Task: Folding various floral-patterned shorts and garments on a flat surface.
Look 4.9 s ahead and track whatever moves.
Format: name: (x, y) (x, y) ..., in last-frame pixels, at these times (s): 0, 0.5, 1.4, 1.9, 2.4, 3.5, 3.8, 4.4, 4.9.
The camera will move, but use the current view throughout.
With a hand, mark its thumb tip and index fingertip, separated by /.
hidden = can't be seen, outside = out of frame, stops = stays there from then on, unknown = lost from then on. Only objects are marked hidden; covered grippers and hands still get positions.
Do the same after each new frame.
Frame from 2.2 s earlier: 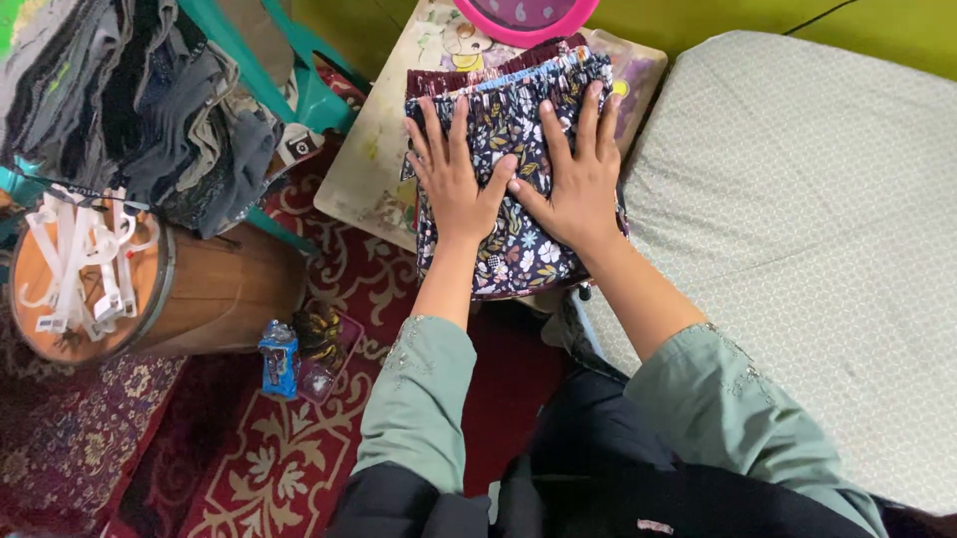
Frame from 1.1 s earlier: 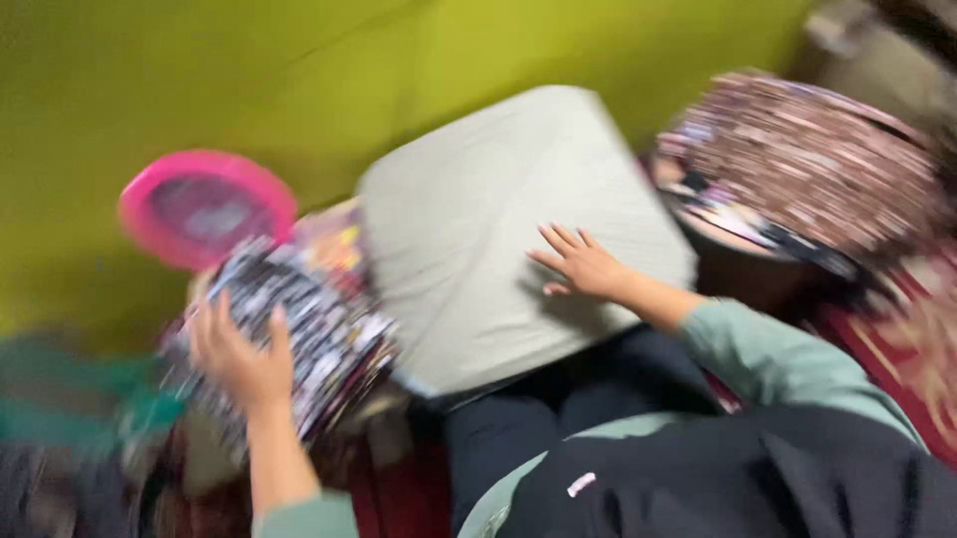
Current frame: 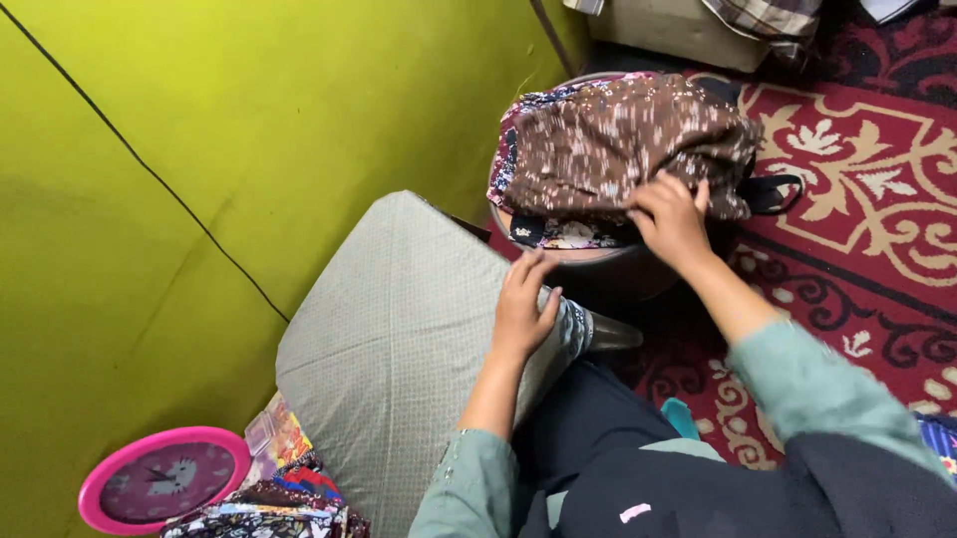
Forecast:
brown floral shorts: (628, 146) (687, 273) (405, 361) (409, 369) (415, 398) (410, 443) (401, 451) (394, 460) (394, 463)
left hand: (558, 292)/(557, 262) (565, 297)/(572, 262) (443, 477)/(425, 476) (417, 442)/(402, 446) (438, 496)/(418, 484) (439, 516)/(402, 492) (427, 529)/(401, 509) outside/(400, 521) (424, 531)/(401, 521)
right hand: (632, 215)/(629, 210) (744, 211)/(730, 202) (539, 350)/(516, 339) (509, 271)/(503, 244) (490, 290)/(477, 264) (546, 287)/(528, 271) (547, 283)/(528, 269) (545, 279)/(528, 272) (537, 275)/(521, 269)

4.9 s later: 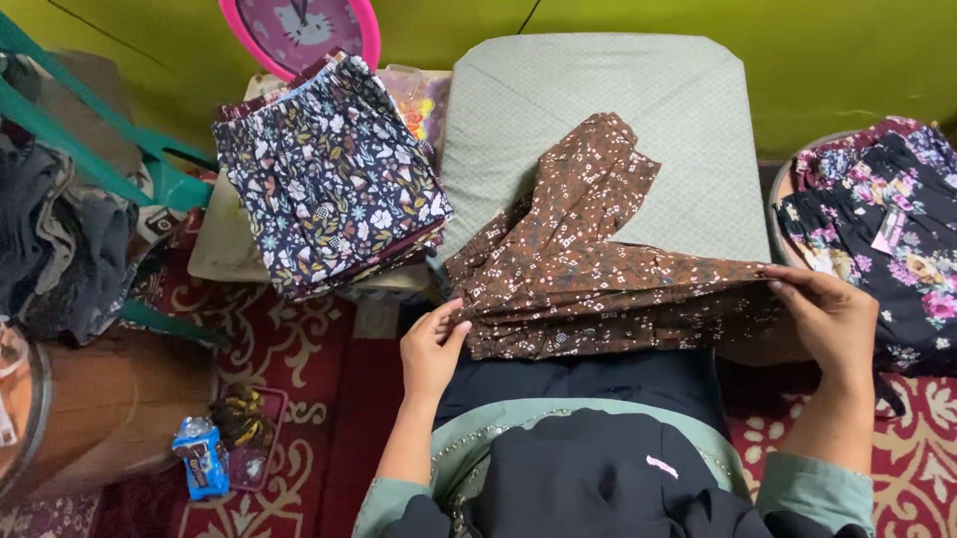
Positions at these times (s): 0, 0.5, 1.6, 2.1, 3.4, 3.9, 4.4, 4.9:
brown floral shorts: (583, 269) (591, 276) (572, 259) (589, 258) (608, 200) (600, 226) stops
left hand: (466, 328)/(460, 304) (485, 358)/(482, 346) (511, 400)/(495, 389) (504, 390)/(491, 379) (475, 243)/(490, 241) (464, 283)/(473, 279) (463, 288)/(469, 281) (581, 254)/(585, 219)
right hand: (780, 286)/(776, 269) (824, 283)/(820, 266) (592, 152)/(589, 157) (624, 134)/(617, 134) (740, 246)/(733, 234) (718, 292)/(720, 279) stops

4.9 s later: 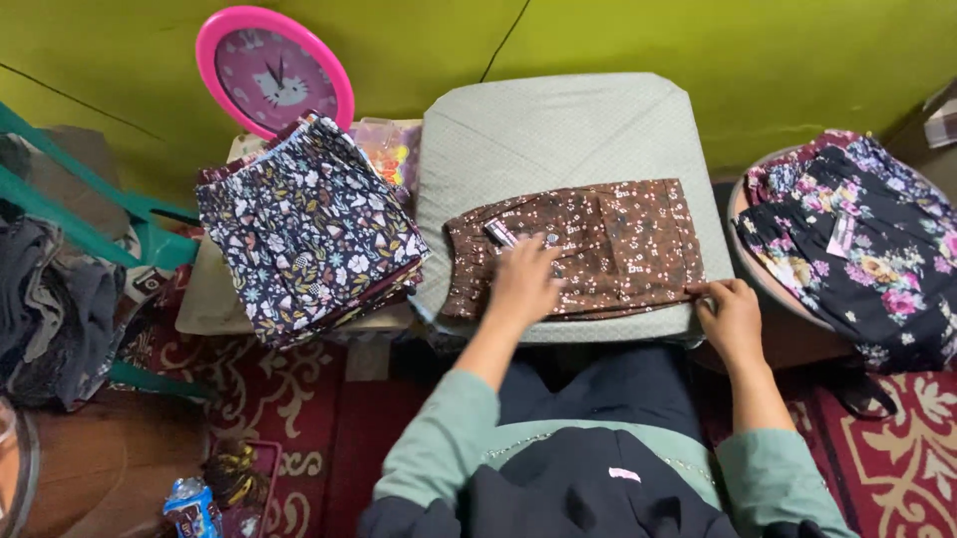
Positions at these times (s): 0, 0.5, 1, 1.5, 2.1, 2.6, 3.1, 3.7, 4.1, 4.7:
brown floral shorts: (576, 251) (571, 248) (563, 252) (560, 263) (562, 254) (557, 253) (554, 251) (564, 255) (563, 256) (554, 253)
left hand: (559, 280)/(558, 247) (617, 309)/(603, 256) (612, 303)/(594, 260) (520, 280)/(498, 253) (488, 281)/(435, 235) (614, 318)/(617, 262) (615, 307)/(610, 292) (622, 295)/(622, 277) (630, 303)/(632, 264) (636, 307)/(639, 272)
right hand: (694, 306)/(692, 293) (691, 304)/(688, 293) (684, 275)/(682, 266) (627, 266)/(616, 227) (595, 262)/(601, 244) (663, 265)/(679, 264) (675, 244)/(683, 229) (691, 272)/(683, 251) (673, 202)/(684, 214) (659, 178)/(665, 176)

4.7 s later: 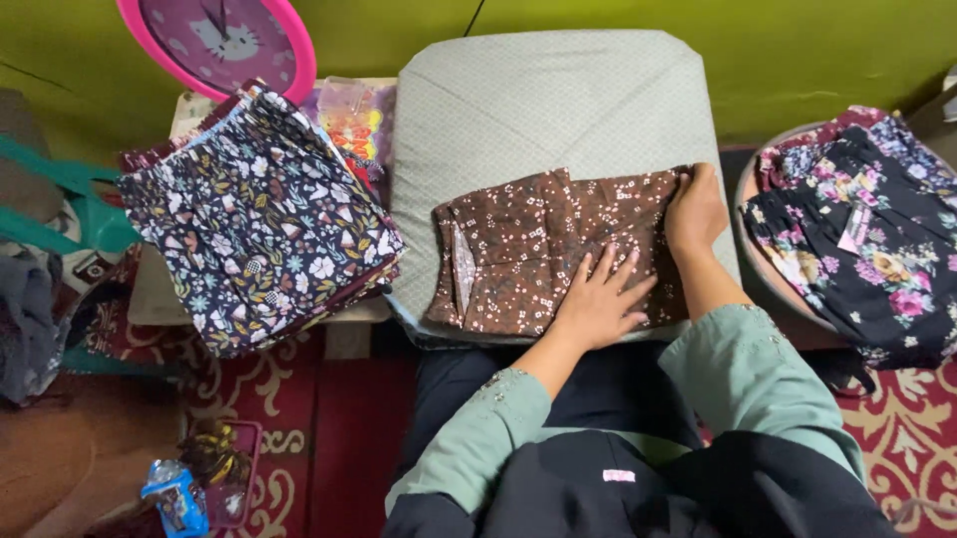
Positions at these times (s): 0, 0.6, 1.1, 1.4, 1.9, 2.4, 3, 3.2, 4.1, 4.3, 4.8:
brown floral shorts: (561, 251) (570, 254) (576, 250) (574, 251) (582, 251) (581, 248) (564, 265) (574, 269) (587, 258) stops
left hand: (645, 320)/(652, 282) (635, 326)/(632, 298) (649, 315)/(646, 285) (623, 254)/(627, 236) (628, 271)/(613, 202) (631, 254)/(618, 200) (446, 277)/(428, 238) (461, 280)/(440, 239) (513, 300)/(474, 244) (547, 304)/(508, 240) (546, 316)/(515, 245)
right hand: (687, 176)/(693, 174) (592, 225)/(594, 202) (598, 222)/(606, 186) (637, 224)/(650, 192) (629, 256)/(670, 211) (630, 254)/(673, 213) (468, 347)/(478, 262) (481, 346)/(478, 285) (730, 292)/(777, 253) (620, 271)/(660, 225) (606, 277)/(636, 237)

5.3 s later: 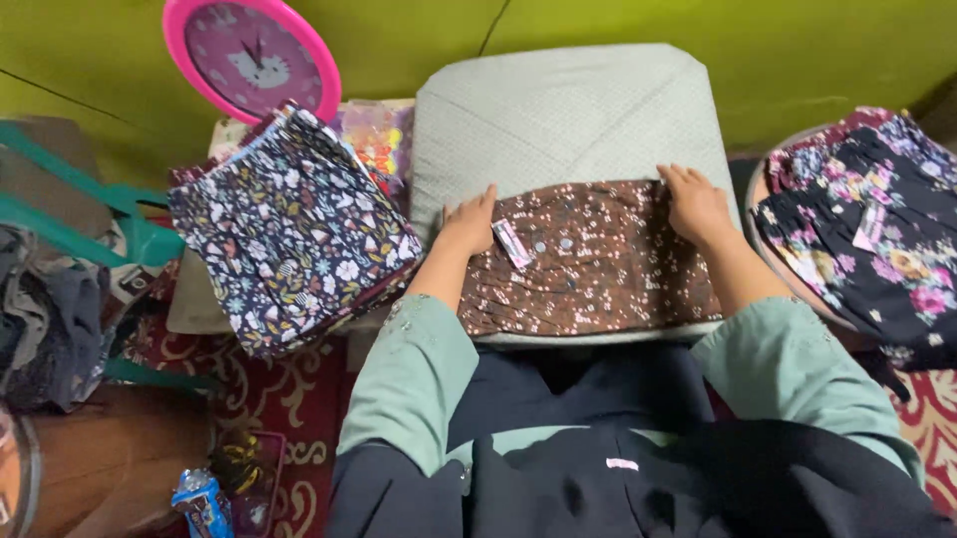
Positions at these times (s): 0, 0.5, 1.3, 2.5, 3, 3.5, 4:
brown floral shorts: (591, 260) (593, 251) (582, 219) (570, 252) (574, 254) stops
left hand: (483, 229)/(492, 186) (481, 203)/(491, 189) (480, 286)/(492, 274) (557, 298)/(525, 242) (556, 296)/(522, 243) (525, 300)/(497, 253) (460, 271)/(420, 254)
right hand: (672, 205)/(660, 167) (707, 177)/(689, 170) (703, 269)/(696, 256) (634, 285)/(647, 236) (709, 299)/(687, 287) (679, 238)/(689, 230) (511, 320)/(493, 307)

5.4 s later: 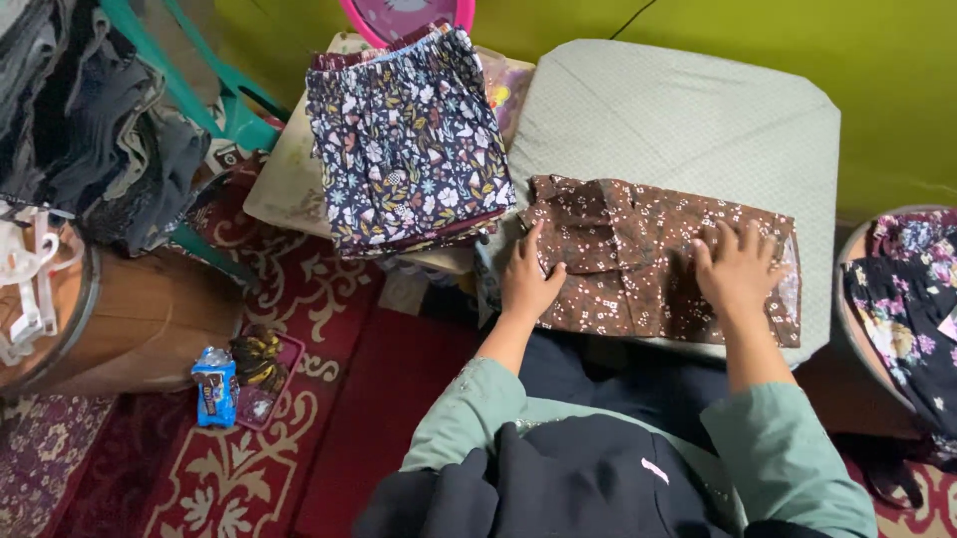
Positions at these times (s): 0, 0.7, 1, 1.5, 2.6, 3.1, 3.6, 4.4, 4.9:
brown floral shorts: (658, 260) (662, 266) (676, 250) (666, 250) (667, 251) stops
left hand: (560, 267)/(541, 221) (568, 275)/(549, 231) (567, 264)/(554, 210) (643, 228)/(605, 153) (611, 307)/(605, 260) (609, 312)/(602, 264) (610, 317)/(616, 289) (582, 258)/(581, 248) (616, 304)/(614, 268)
right hand: (697, 240)/(722, 222) (624, 269)/(648, 222) (558, 334)/(569, 259) (706, 263)/(772, 225) (656, 272)/(693, 234) (654, 289)/(687, 248) (783, 354)/(773, 342) (620, 297)/(609, 291) (635, 307)/(644, 274)

